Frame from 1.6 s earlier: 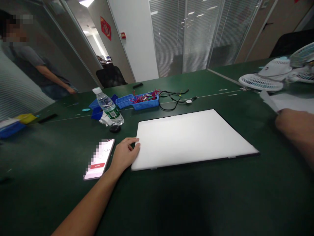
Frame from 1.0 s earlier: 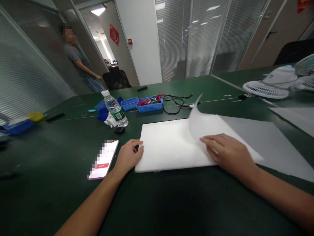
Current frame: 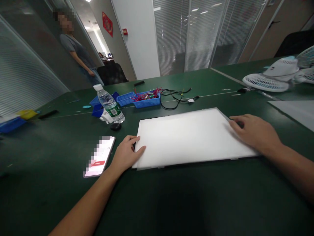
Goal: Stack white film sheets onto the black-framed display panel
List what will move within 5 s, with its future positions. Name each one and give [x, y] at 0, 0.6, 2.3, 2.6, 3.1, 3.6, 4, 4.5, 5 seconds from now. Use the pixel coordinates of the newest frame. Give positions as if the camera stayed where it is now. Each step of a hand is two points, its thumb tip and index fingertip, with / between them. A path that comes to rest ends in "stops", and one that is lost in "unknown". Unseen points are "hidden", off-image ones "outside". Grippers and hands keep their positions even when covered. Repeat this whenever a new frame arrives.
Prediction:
translucent white film sheet: [297, 112] [297, 112] [295, 108] [279, 124] [214, 138] [208, 137] [198, 140] [190, 139] [188, 138]
right hand: [229, 122]/[231, 121] [228, 125]/[235, 124] [275, 118]/[279, 119] [244, 118]/[245, 116] [200, 157]/[194, 151] [228, 125]/[238, 121] [224, 125]/[231, 120] [219, 127]/[223, 120] [220, 127]/[222, 118]

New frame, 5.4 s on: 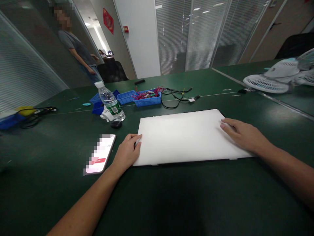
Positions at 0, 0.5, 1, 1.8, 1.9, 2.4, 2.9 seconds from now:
left hand: [140, 142]/[141, 136] [151, 150]/[143, 134] [162, 168]/[153, 140] [163, 167]/[153, 140] [161, 164]/[151, 138] [155, 160]/[146, 135] [150, 146]/[138, 132]
right hand: [222, 125]/[222, 122] [221, 142]/[214, 125] [217, 161]/[201, 138] [230, 121]/[235, 123] [225, 120]/[230, 122] [222, 116]/[224, 120] [220, 118]/[220, 121]

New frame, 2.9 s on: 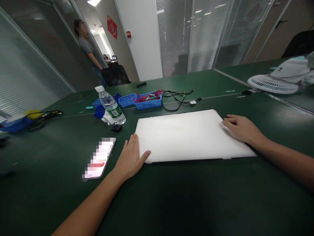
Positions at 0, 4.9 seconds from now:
black-framed display panel: [187, 136] [189, 154]
translucent white film sheet: [187, 136] [249, 108]
left hand: [149, 151]/[138, 135] [204, 235]/outside
right hand: [223, 121]/[223, 124] [279, 164]/[249, 145]

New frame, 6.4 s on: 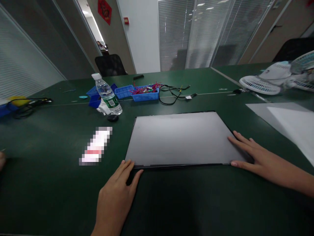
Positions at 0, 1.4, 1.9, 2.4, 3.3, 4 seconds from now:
translucent white film sheet: [296, 127] hidden hidden [219, 91] [190, 136] [179, 137]
left hand: [136, 170]/[132, 161] [131, 167]/[130, 160] [131, 168]/[131, 159] [131, 168]/[131, 159] [131, 167]/[126, 156] [131, 167]/[129, 158]

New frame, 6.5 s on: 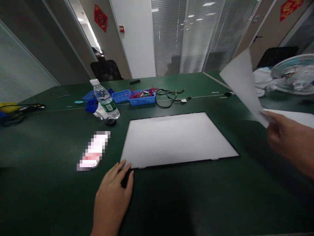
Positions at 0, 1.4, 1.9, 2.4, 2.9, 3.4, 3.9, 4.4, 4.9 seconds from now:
left hand: [130, 172]/[129, 165] [129, 170]/[112, 161] [128, 171]/[122, 160] [128, 170]/[123, 159] [129, 172]/[127, 159] [133, 173]/[135, 165] [134, 173]/[135, 164] [134, 174]/[136, 166] [135, 174]/[137, 166]

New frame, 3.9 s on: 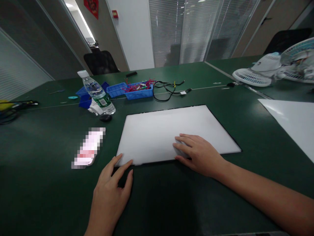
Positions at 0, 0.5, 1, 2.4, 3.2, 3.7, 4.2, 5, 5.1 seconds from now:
glossy white film sheet: [294, 121] [294, 121] [294, 121] [294, 121] [294, 121] hidden hidden [156, 138] [158, 135]
right hand: [178, 156]/[174, 146] [178, 156]/[173, 147] [178, 156]/[173, 147] [224, 157]/[210, 136] [247, 142]/[237, 127] unknown

